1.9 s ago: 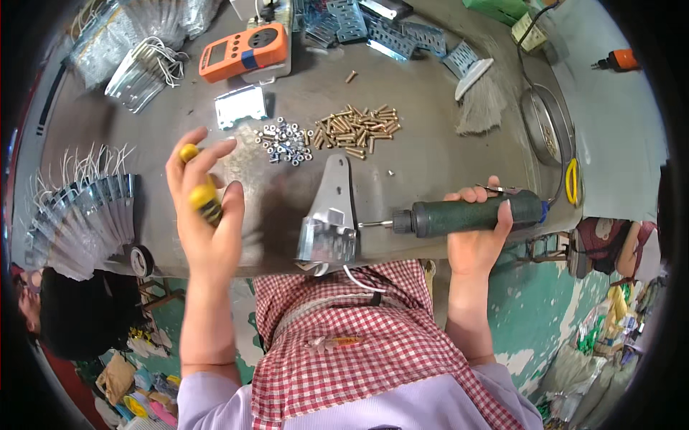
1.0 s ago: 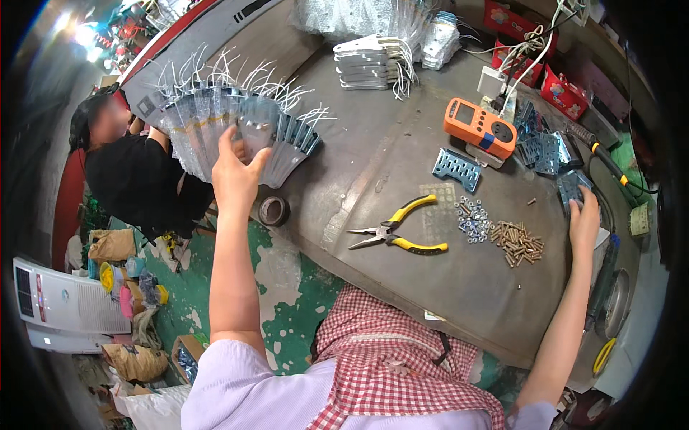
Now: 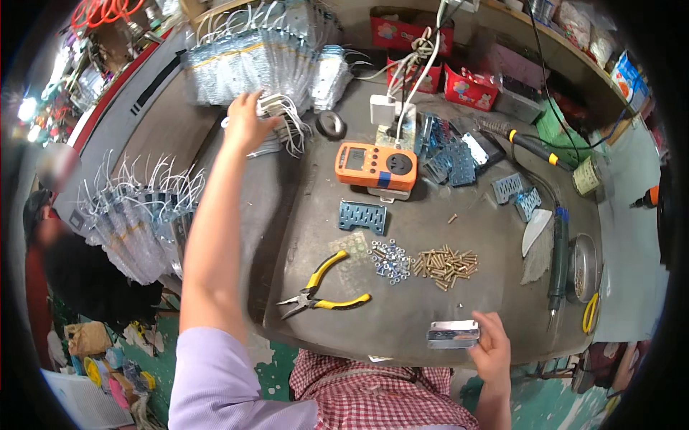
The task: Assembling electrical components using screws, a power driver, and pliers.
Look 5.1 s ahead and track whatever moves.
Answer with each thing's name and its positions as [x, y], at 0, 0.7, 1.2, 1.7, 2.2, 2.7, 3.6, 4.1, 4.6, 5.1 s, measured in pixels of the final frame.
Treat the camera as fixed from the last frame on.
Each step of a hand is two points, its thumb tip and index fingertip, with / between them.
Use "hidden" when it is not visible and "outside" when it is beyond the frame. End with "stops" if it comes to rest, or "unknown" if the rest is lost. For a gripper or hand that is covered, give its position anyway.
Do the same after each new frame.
dark green power driver: [559, 261] [559, 261] [559, 261] [559, 261] [559, 261] [559, 261] [559, 261] [558, 252] [512, 330] [508, 341]
perforated metal bracket: [453, 334] [403, 321] [385, 302] [380, 296] [392, 331] [386, 294] [413, 309] [403, 317] [418, 324] [415, 323]
metal heating plate with white wires: [258, 116] [391, 329] [378, 331] [376, 327] [384, 342] [380, 325] [397, 323] [398, 338] [406, 343] [406, 343]
left hand: [272, 117]/[259, 93] [389, 334]/[390, 298] [384, 308]/[397, 315] [382, 308]/[393, 310] [391, 354]/[393, 336] [379, 309]/[383, 293] [407, 335]/[399, 300] [407, 338]/[401, 293] [415, 348]/[416, 304] [414, 348]/[415, 303]
right hand: [466, 346]/[473, 313] [413, 336]/[422, 307] [447, 285]/[455, 279] [426, 321]/[427, 313] [403, 343]/[418, 321] [414, 311]/[419, 301] [416, 337]/[420, 329] [550, 270]/[567, 252] [541, 322]/[532, 299] [545, 339]/[542, 312]

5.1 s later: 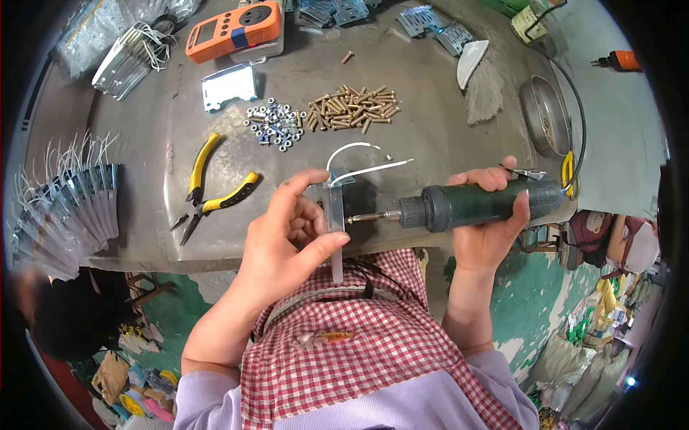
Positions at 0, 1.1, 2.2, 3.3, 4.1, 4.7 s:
dark green power driver: [476, 204] [455, 199] [457, 202] [456, 191] [463, 200] [458, 197]
perforated metal bracket: [336, 204] [340, 196] [335, 199] [316, 196] [340, 225] [340, 225]
metal heating plate with white wires: [336, 234] [341, 230] [337, 231] [328, 230] [335, 185] [335, 185]
left hand: [340, 238]/[318, 176] [262, 139]/[261, 129] [312, 234]/[312, 221] [324, 234]/[310, 203] [265, 179]/[266, 158] [269, 150]/[273, 139]
right hand: [529, 198]/[513, 161] [503, 189]/[485, 156] [506, 190]/[488, 162] [492, 183]/[480, 153] [511, 196]/[496, 162] [508, 188]/[490, 159]

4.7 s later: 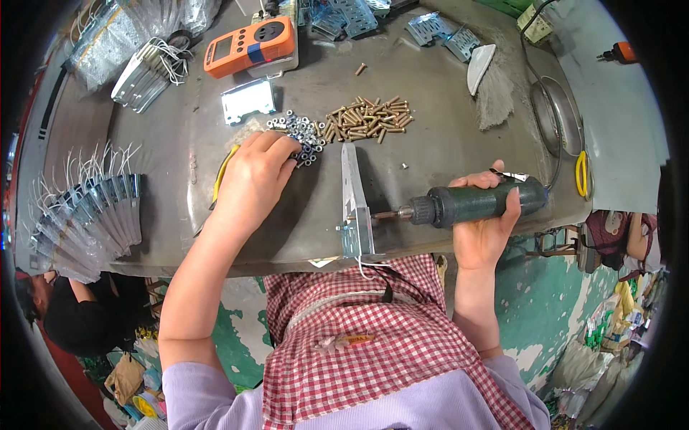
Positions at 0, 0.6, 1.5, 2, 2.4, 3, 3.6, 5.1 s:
yellow-handled pliers: [216, 196] [216, 196] [216, 196] [234, 209] [247, 203] [333, 181] [329, 189] [303, 205]
dark green power driver: [472, 204] [472, 207] [475, 206] [472, 205] [471, 202] [466, 205] [482, 205] [483, 221]
left hand: [290, 161]/[294, 151] [334, 230]/[337, 217] [338, 226]/[335, 214] [261, 209]/[242, 186] [292, 210]/[284, 185] [362, 208]/[354, 168] [367, 202]/[341, 186] [346, 215]/[347, 189]
right hand: [521, 193]/[503, 165] [518, 196]/[502, 171] [519, 198]/[504, 171] [515, 195]/[498, 168] [516, 190]/[496, 164] [516, 191]/[496, 166] [522, 195]/[508, 169] [519, 211]/[508, 179]

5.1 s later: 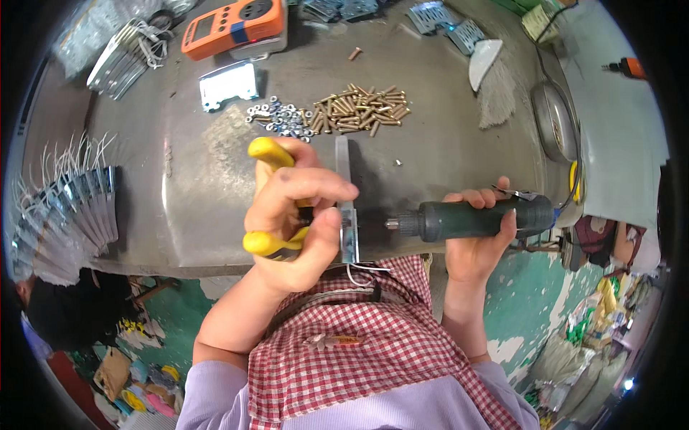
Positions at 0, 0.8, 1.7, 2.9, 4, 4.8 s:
yellow-handled pliers: [289, 215] [285, 204] [265, 198] [205, 199] stops
dark green power driver: [474, 219] [464, 225] [467, 221] [532, 99] stops
perforated metal bracket: [349, 234] [331, 238] [323, 234] [64, 210] hidden hidden
metal heating plate with white wires: [344, 188] [335, 195] [327, 193] [76, 227] hidden hidden
perforated metal bracket: [466, 35] [466, 35] [466, 35] [469, 38] [338, 213] [345, 198]
metal heating plate with white wires: hidden hidden hidden hidden [178, 82] [346, 214]
left hand: [335, 218]/[337, 190] [315, 211]/[298, 197] [282, 206]/[273, 187] [81, 236]/[79, 221] [178, 106]/[167, 72] [338, 236]/[315, 152]
right hand: [516, 215]/[505, 180] [501, 215]/[492, 186] [506, 227]/[498, 190] [479, 52]/[477, 22] [378, 226]/[358, 194] [381, 219]/[374, 169]

